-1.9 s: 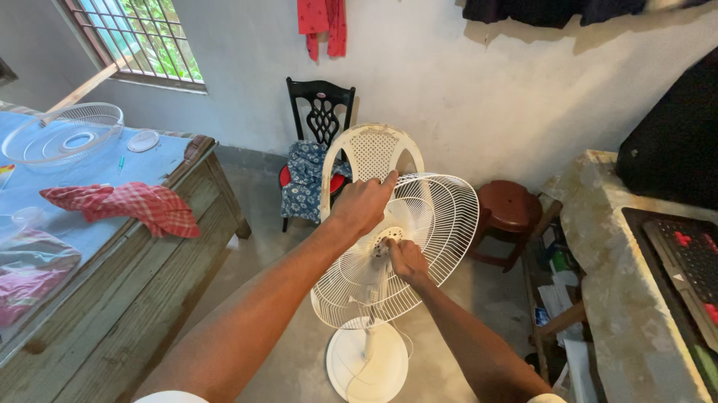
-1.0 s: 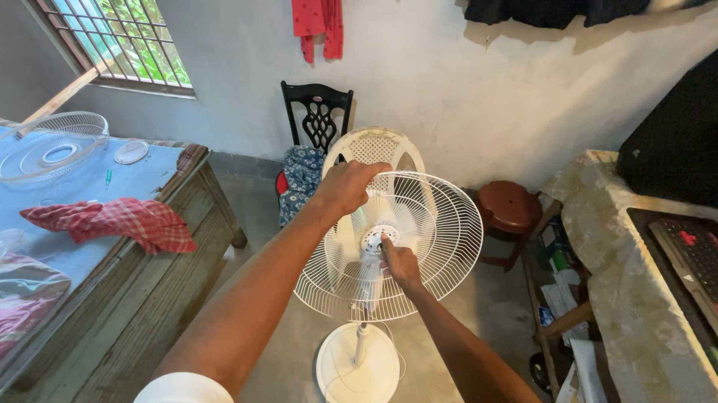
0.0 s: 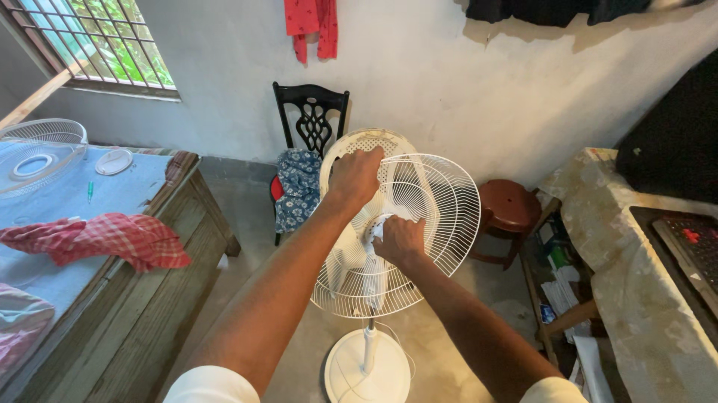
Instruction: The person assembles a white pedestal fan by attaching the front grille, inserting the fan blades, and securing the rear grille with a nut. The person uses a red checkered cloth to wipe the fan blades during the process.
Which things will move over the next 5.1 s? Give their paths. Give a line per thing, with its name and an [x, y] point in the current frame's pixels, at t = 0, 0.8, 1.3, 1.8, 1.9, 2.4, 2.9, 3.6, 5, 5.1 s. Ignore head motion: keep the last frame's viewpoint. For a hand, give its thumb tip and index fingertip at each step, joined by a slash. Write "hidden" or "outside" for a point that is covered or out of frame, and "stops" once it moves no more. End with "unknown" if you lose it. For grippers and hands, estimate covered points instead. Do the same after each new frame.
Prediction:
white pedestal fan with rear wire grille: [381, 231] [382, 235] [392, 244] [393, 243] [391, 243] [387, 242] [384, 245] [383, 274] [402, 317] [398, 317]
left hand: [371, 172]/[376, 161] [374, 178]/[382, 167] [387, 187]/[394, 172] [385, 186]/[395, 171] [383, 184]/[393, 171] [375, 184]/[385, 171] [373, 186]/[383, 174] [368, 209]/[381, 193] [301, 267]/[310, 254] [301, 272]/[309, 255]
right hand: [377, 241]/[393, 235] [375, 237]/[392, 246] [386, 244]/[407, 250] [392, 245]/[394, 239] [389, 240]/[401, 249] [387, 237]/[401, 251] [386, 239]/[400, 255] [408, 274]/[415, 283] [490, 252]/[489, 249] [490, 249]/[491, 246]

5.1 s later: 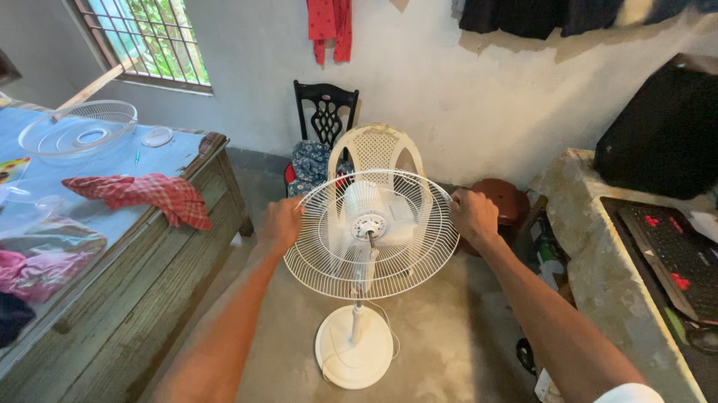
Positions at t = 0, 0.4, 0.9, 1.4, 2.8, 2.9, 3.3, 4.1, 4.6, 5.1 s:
white pedestal fan with rear wire grille: [369, 227] [368, 222] [349, 197] [393, 214] [425, 214] stops
translucent three-blade fan propeller: [22, 212] [22, 212] [22, 212] [22, 212] [22, 212] [22, 212] [22, 212] [65, 211] outside [7, 55]
small white blade cap nut: hidden hidden hidden hidden hidden hidden [79, 156] [120, 171] [136, 123] [192, 148]
left hand: [302, 205]/[309, 194] [297, 208]/[301, 202] [292, 207]/[284, 195] [362, 239]/[351, 215] [130, 206]/[138, 199] [106, 207]/[113, 201] [25, 198]/[29, 197] [75, 218]/[44, 200] [7, 172]/outside [28, 71]/outside
right hand: [452, 200]/[453, 199] [448, 187]/[451, 184] [405, 136]/[408, 135] [449, 151]/[452, 152] [231, 115]/[235, 125] [217, 105]/[224, 135] [144, 137]/[154, 148] [137, 182]/[150, 177] [185, 134]/[178, 134] [253, 142]/[244, 156]

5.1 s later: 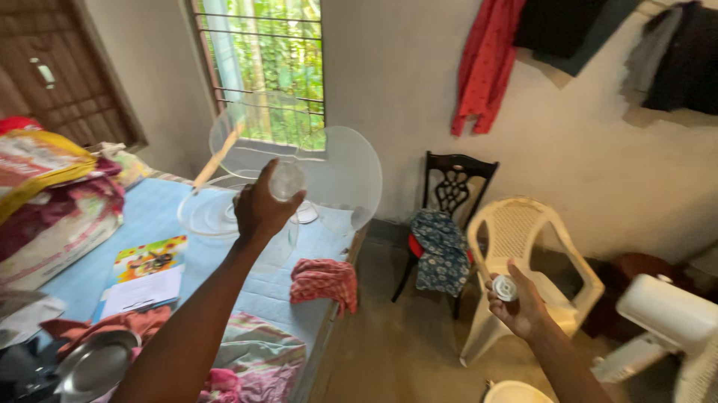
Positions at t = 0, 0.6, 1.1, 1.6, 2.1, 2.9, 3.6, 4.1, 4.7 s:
translucent three-blade fan propeller: [286, 181] outside outside outside outside outside outside outside outside
small white blade cap nut: [505, 288] outside outside outside outside outside outside outside outside
left hand: [303, 197]/[274, 160] [704, 308]/outside outside outside outside outside outside outside outside
right hand: [511, 262]/[496, 277] outside outside outside outside outside outside outside outside

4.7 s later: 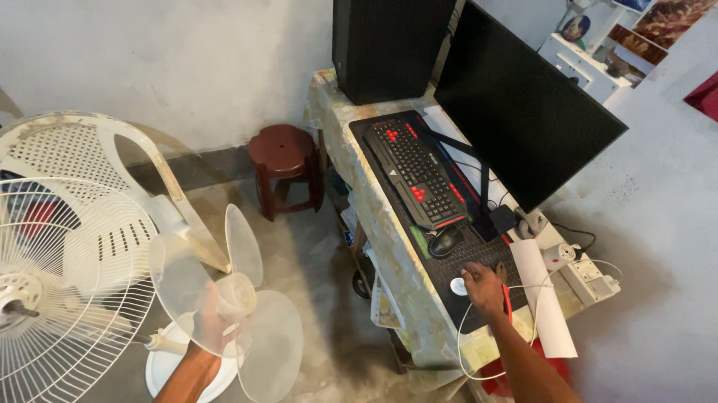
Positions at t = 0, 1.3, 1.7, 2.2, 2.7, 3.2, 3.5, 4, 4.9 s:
white pedestal fan with rear wire grille: [17, 300] [17, 300] [17, 300] [17, 300] outside [7, 316] [7, 326] [20, 302] [26, 300]
translucent three-blade fan propeller: [234, 296] [150, 343] [64, 366] [9, 388] [80, 330] [97, 307] [95, 311] [106, 299] [93, 301]
left hand: [212, 285]/[235, 293] [136, 340]/[160, 321] [45, 359]/[59, 320] outside outside outside outside outside outside
right hand: [460, 270]/[467, 263] [150, 394]/[166, 325] [50, 399]/[77, 339] outside/[67, 330] [76, 363]/[101, 301] [84, 342]/[101, 289] [82, 341]/[104, 289] [87, 329]/[114, 279] [80, 329]/[97, 282]

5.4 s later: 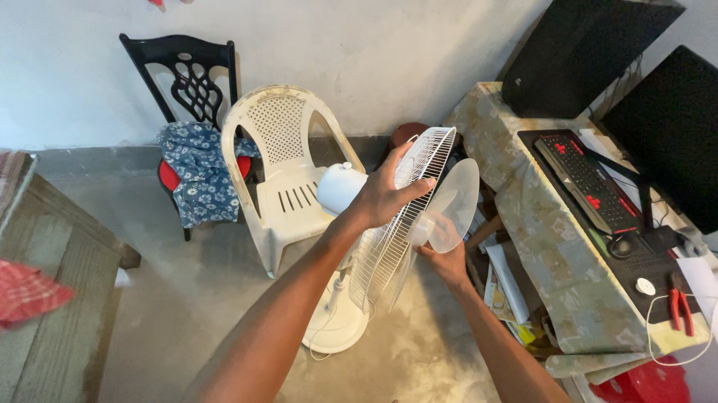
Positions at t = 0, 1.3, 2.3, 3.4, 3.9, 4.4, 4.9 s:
white pedestal fan with rear wire grille: [384, 215] [382, 215] [384, 211] [398, 233] [402, 233] [398, 233] [390, 230]
translucent three-blade fan propeller: [424, 228] [415, 229] [408, 228] [417, 241] [424, 242] [418, 239] [421, 236]
left hand: [431, 184]/[414, 142] [432, 190]/[413, 145] [429, 194]/[413, 148] [361, 188]/[355, 191] [361, 187]/[353, 189] [361, 187]/[354, 190] [368, 187]/[360, 179]
right hand: [414, 247]/[427, 214] [410, 244]/[424, 211] [398, 236]/[405, 211] [401, 257]/[422, 225] [424, 259]/[428, 232] [413, 255]/[414, 234] [447, 249]/[448, 249]

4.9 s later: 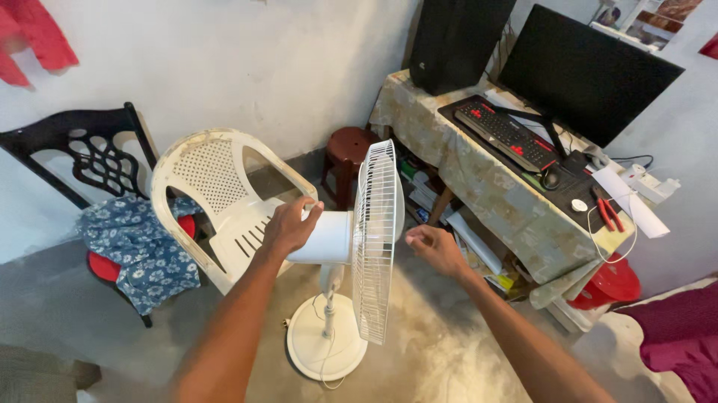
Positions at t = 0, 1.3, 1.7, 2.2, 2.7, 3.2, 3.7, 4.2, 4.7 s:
white pedestal fan with rear wire grille: [355, 237] [333, 233] [341, 226] [354, 235] [354, 226] stops
translucent three-blade fan propeller: [384, 233] [347, 232] [361, 231] stops
small white blade cap nut: [579, 205] [579, 205] [579, 205] [579, 205] [579, 205] [573, 205] [548, 179] [454, 249] [385, 228]
left hand: [321, 206]/[311, 200] [377, 195]/[358, 159] [383, 194]/[362, 159] [405, 199]/[386, 166] [527, 239]/[526, 227] [487, 249]/[481, 238] [532, 209]/[520, 200] [477, 246]/[458, 244] [401, 235]/[368, 196]
right hand: [410, 236]/[411, 236] [358, 230]/[352, 220] [381, 220]/[375, 235] [487, 219]/[478, 219] [622, 213]/[617, 211] [573, 209]/[581, 196] [549, 187]/[549, 167] [469, 256]/[458, 239] [390, 235]/[387, 219]

